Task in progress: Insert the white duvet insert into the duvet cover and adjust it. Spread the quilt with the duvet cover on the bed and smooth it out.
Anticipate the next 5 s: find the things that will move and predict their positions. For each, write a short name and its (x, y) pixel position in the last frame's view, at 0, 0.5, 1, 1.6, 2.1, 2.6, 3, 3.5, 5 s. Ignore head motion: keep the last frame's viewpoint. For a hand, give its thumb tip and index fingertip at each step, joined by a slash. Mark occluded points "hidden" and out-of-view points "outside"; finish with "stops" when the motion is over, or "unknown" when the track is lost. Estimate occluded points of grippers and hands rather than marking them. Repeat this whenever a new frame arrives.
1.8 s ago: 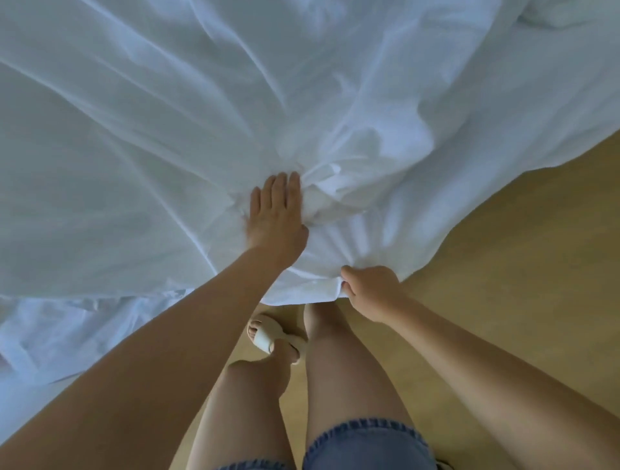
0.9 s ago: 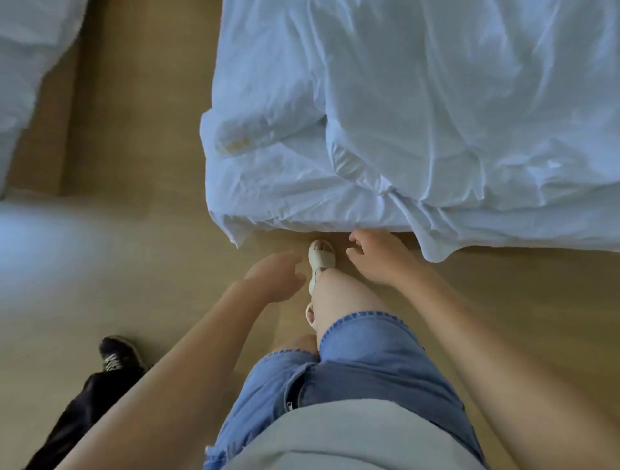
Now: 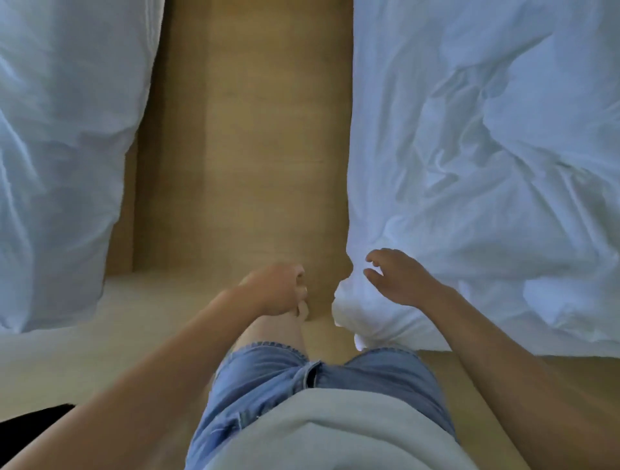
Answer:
white duvet in its cover: (523, 155) (523, 155) (523, 155) (523, 155) outside outside outside outside outside
left hand: (303, 285)/(301, 277) (283, 167)/(286, 167) outside outside outside outside outside outside outside
right hand: (366, 265)/(368, 259) (319, 165)/(326, 172) outside outside outside outside outside outside outside

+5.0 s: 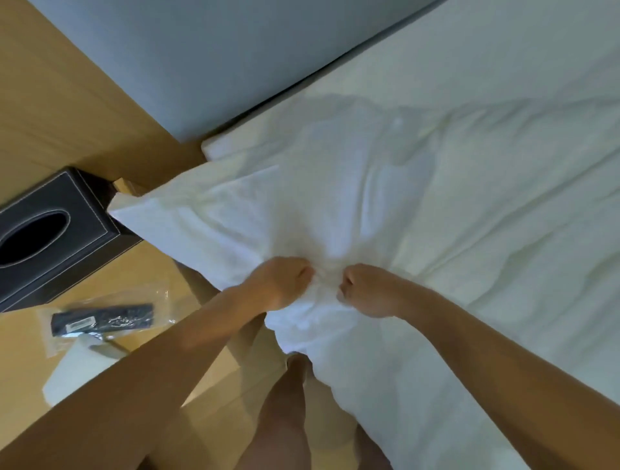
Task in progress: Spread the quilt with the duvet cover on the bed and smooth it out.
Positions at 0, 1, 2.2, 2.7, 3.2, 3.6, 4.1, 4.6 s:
white duvet in its cover: (455, 252) (531, 271) outside outside (614, 299) (613, 270) outside (598, 238)
left hand: (315, 261)/(312, 280) (491, 245)/(508, 253) outside outside outside/(580, 143) outside/(577, 88) outside/(617, 74) (511, 101)/(442, 101)
right hand: (338, 283)/(348, 293) (532, 269)/(531, 287) outside outside outside outside outside (574, 116)/(573, 99)

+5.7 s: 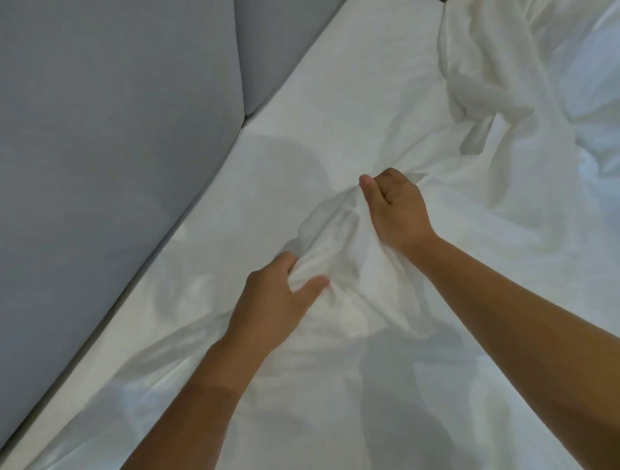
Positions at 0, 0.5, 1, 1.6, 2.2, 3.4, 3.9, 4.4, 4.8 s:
white duvet in its cover: (465, 310) (455, 314) (457, 331) (451, 327) (443, 344) (314, 368) (393, 233) (421, 214) (423, 209)
left hand: (326, 272)/(301, 283) (297, 286)/(267, 315) (316, 314)/(284, 322) (284, 321)/(266, 326) (227, 332)/(223, 344) (188, 296)/(142, 290) (260, 188)/(254, 191) (285, 130)/(283, 144) (306, 167)/(276, 167)
right hand: (364, 176)/(372, 208) (363, 254)/(353, 253) (326, 262)/(337, 263) (354, 247)/(384, 240) (363, 210)/(382, 235) (146, 279)/(172, 245) (292, 203)/(314, 187) (366, 181)/(366, 197) (350, 213)/(357, 227)

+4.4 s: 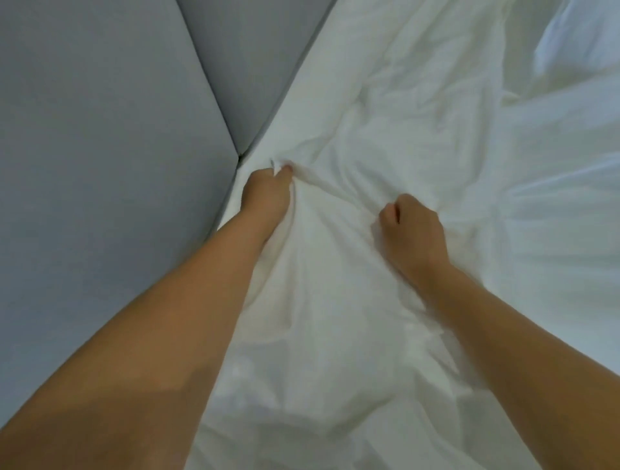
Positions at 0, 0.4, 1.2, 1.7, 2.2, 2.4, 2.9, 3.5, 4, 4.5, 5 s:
white duvet in its cover: (475, 233) (474, 224) (421, 231) (476, 342) (587, 395) (594, 391) outside outside outside outside outside
left hand: (285, 162)/(286, 178) (317, 200)/(283, 204) (281, 200)/(253, 180) outside/(402, 412) outside/(494, 435) outside outside outside outside outside outside
right hand: (394, 204)/(397, 225) (380, 244)/(392, 259) (276, 264)/(299, 217) (496, 463)/(508, 404) outside outside outside outside outside outside outside

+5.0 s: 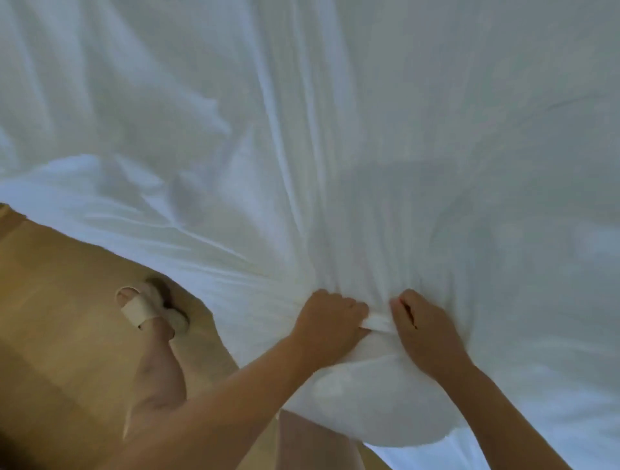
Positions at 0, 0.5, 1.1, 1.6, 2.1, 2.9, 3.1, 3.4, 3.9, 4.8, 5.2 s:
white duvet in its cover: (368, 184) (431, 233) (547, 342) outside (604, 429) outside outside outside outside outside outside
left hand: (367, 337)/(352, 322) (403, 325)/(388, 358) (488, 443)/(483, 390) (572, 458)/(571, 426) outside/(472, 466) outside outside outside outside outside outside
right hand: (392, 296)/(402, 316) (412, 321)/(423, 331) (539, 452)/(542, 387) outside outside outside outside outside outside outside outside

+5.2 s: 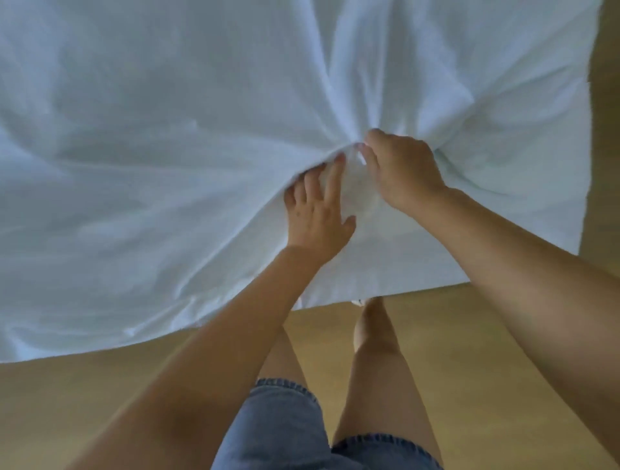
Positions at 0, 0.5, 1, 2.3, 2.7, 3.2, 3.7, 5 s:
white duvet in its cover: (252, 136) (362, 113) (529, 34) outside outside outside outside outside
left hand: (348, 216)/(331, 160) (423, 198)/(410, 176) outside/(560, 66) outside outside outside outside outside
right hand: (366, 140)/(373, 156) (524, 149)/(563, 116) outside outside outside outside outside outside

